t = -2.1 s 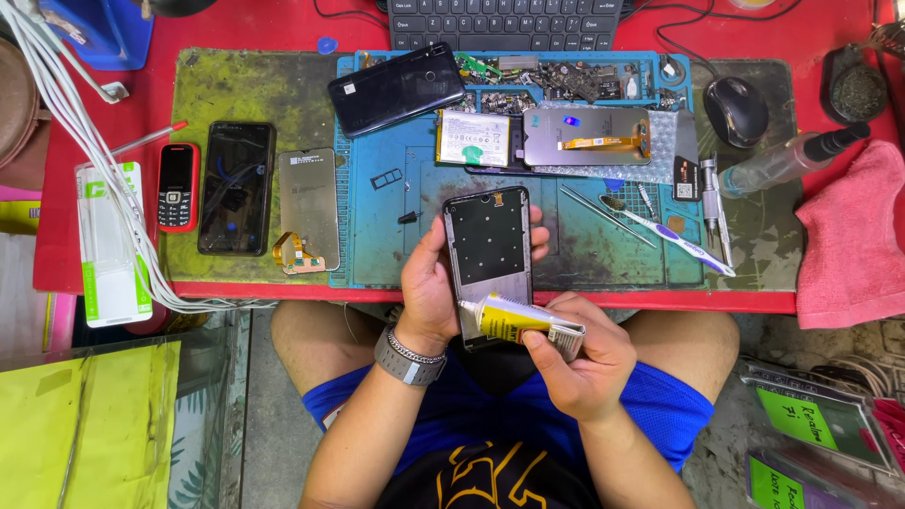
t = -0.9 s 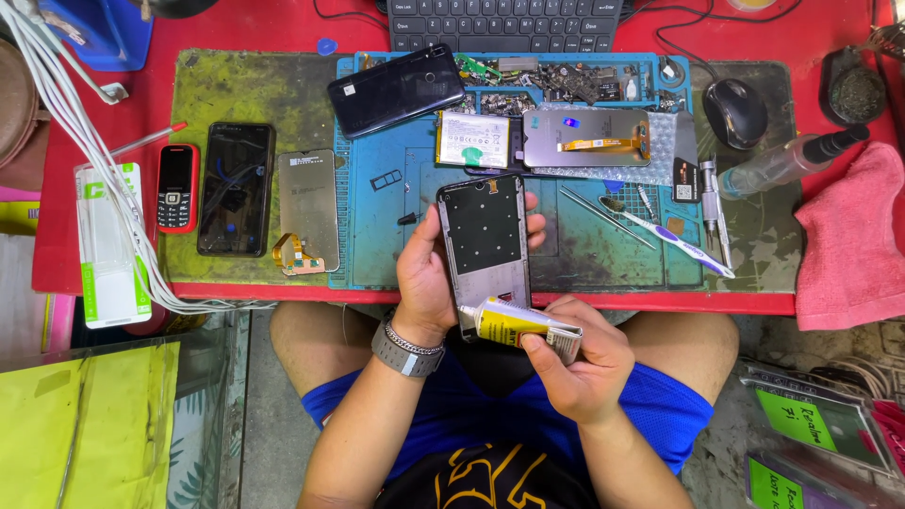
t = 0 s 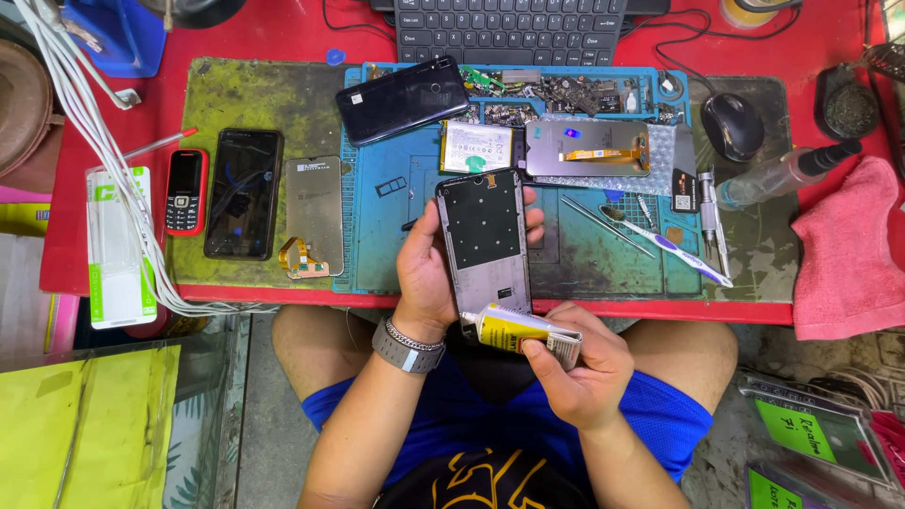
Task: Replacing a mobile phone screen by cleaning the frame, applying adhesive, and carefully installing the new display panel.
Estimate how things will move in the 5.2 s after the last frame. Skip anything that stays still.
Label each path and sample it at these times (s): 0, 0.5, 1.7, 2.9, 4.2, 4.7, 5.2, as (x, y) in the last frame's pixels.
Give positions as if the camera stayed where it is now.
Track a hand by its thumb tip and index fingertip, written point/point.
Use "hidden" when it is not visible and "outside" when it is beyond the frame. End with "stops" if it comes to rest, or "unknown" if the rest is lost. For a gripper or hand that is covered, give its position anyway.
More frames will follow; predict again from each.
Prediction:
black and silver phone frame: (484, 250) (482, 242) (475, 233) (472, 232) (542, 269) (556, 296) (556, 298)
yellow and silver glue tube: (525, 334) (524, 335) (521, 339) (521, 341) (572, 312) (559, 310) (551, 310)
left hand: (435, 201)/(508, 180) (431, 196)/(508, 174) (421, 189)/(501, 165) (420, 185)/(500, 164) (451, 222)/(535, 239) (479, 222)/(554, 271) (485, 222)/(560, 275)
right hand: (530, 341)/(535, 337) (531, 341)/(533, 335) (528, 349)/(533, 341) (528, 350)/(532, 335) (569, 321)/(578, 309) (562, 319)/(572, 307) (557, 319)/(565, 307)

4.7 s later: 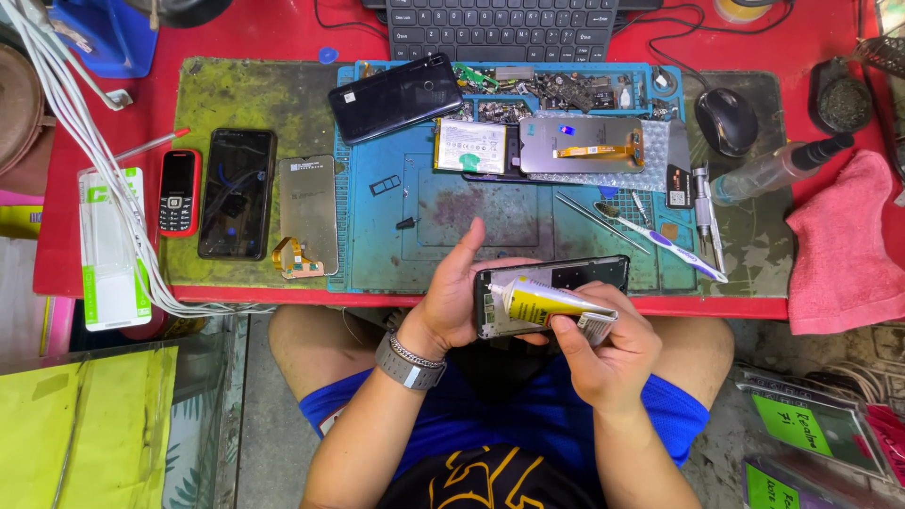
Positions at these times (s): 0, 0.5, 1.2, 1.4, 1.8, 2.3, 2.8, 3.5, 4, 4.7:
yellow and silver glue tube: (554, 307) (547, 307) (547, 306) (545, 308) (545, 310) (545, 314) (543, 320) (542, 325) (541, 329) (540, 335)
right hand: (558, 316)/(567, 303) (552, 316)/(560, 303) (552, 317)/(560, 302) (549, 318)/(558, 303) (552, 316)/(558, 303) (550, 320)/(556, 309) (549, 323)/(555, 314) (545, 328)/(551, 316) (544, 332)/(551, 318) (541, 339)/(548, 325)

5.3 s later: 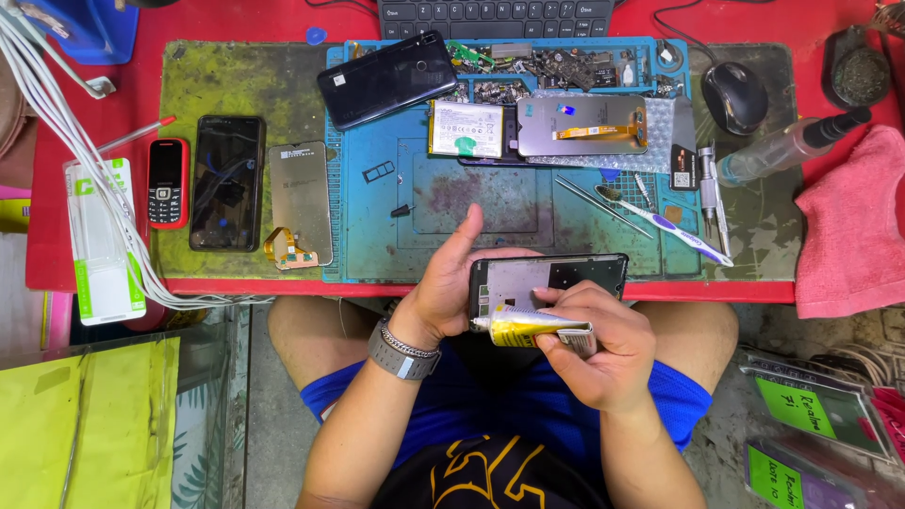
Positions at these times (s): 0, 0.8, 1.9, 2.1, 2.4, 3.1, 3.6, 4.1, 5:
black and silver phone frame: (547, 291) (549, 293) (541, 299) (529, 303) (515, 281) (485, 229) (533, 264) stops
yellow and silver glue tube: (534, 329) (533, 334) (591, 342) (710, 269) (641, 261) (633, 257) (544, 263) stops
left hand: (476, 209)/(546, 260) (478, 206)/(550, 259) (492, 234)/(544, 274) (467, 231)/(527, 274) (437, 192)/(513, 247) (388, 205)/(473, 190) (442, 230)/(533, 235) (444, 237)/(530, 235) (441, 227)/(532, 228)
right hand: (539, 333)/(545, 318) (536, 337)/(541, 324) (597, 353)/(601, 325) (722, 288)/(708, 256) (655, 273)/(637, 245) (634, 272)/(653, 245) (542, 270)/(554, 263) stops

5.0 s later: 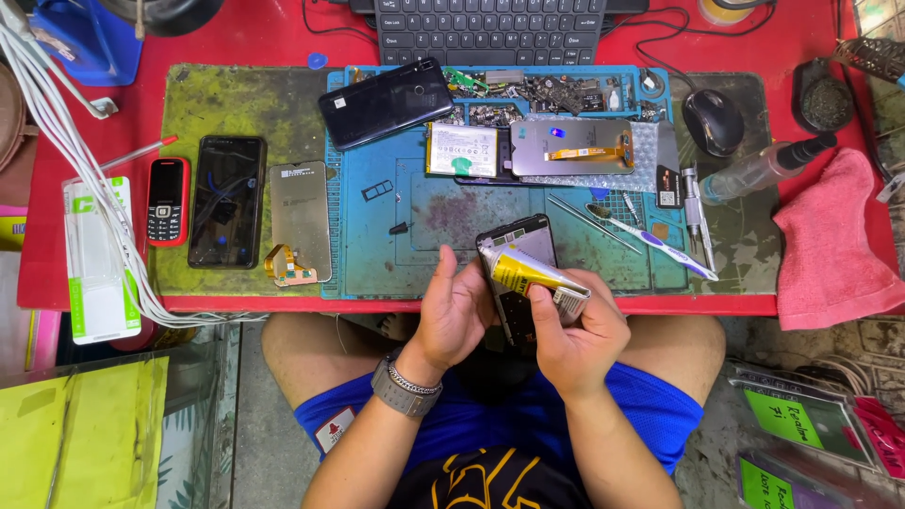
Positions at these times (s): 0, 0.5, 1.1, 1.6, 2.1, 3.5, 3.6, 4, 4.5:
black and silver phone frame: (527, 281) (526, 280) (525, 280) (523, 277) (520, 275) (519, 274) (518, 273) (517, 267) (513, 264)
left hand: (440, 246)/(527, 246) (436, 246)/(529, 252) (434, 245)/(528, 251) (432, 242)/(529, 248) (427, 238)/(527, 244) stops

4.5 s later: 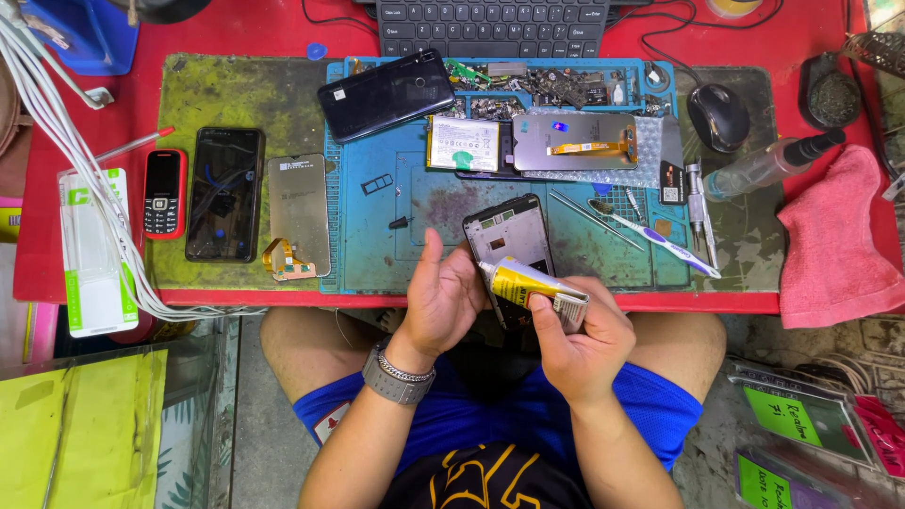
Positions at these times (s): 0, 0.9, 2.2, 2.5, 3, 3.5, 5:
black and silver phone frame: (515, 260) (509, 254) (501, 243) (497, 240) (492, 232) (488, 228) (476, 211)
left hand: (423, 228)/(523, 226) (418, 230)/(521, 230) (403, 219)/(509, 217) (399, 213)/(509, 213) (387, 209)/(502, 206) (384, 205)/(500, 210) (366, 198)/(478, 184)

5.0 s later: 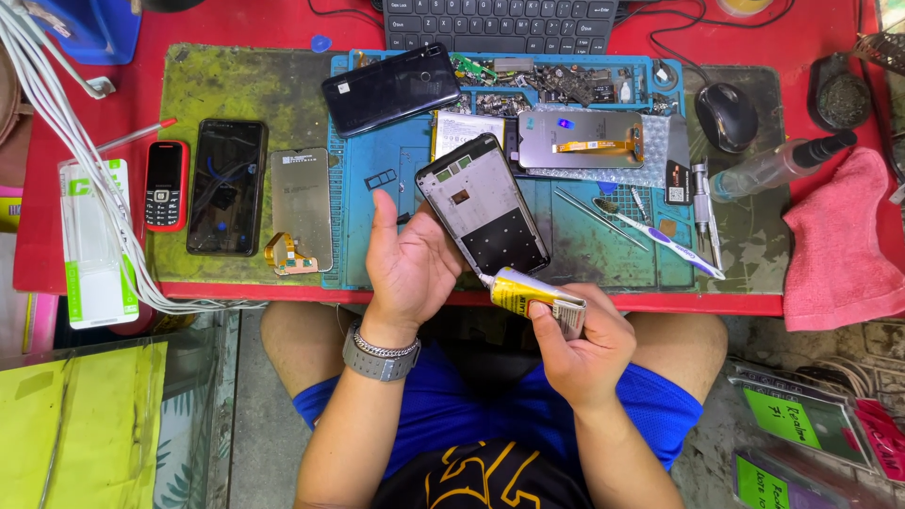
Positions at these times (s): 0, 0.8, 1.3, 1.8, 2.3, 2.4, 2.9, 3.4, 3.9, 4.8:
black and silver phone frame: (482, 208) (471, 200) (469, 200) (468, 197) (465, 198) stops
left hand: (371, 193)/(485, 180) (353, 183)/(476, 174) (348, 183)/(475, 173) (345, 183)/(470, 167) (341, 183)/(467, 168) (342, 184)/(467, 169) (341, 185)/(467, 170) (345, 186)/(464, 167) stops

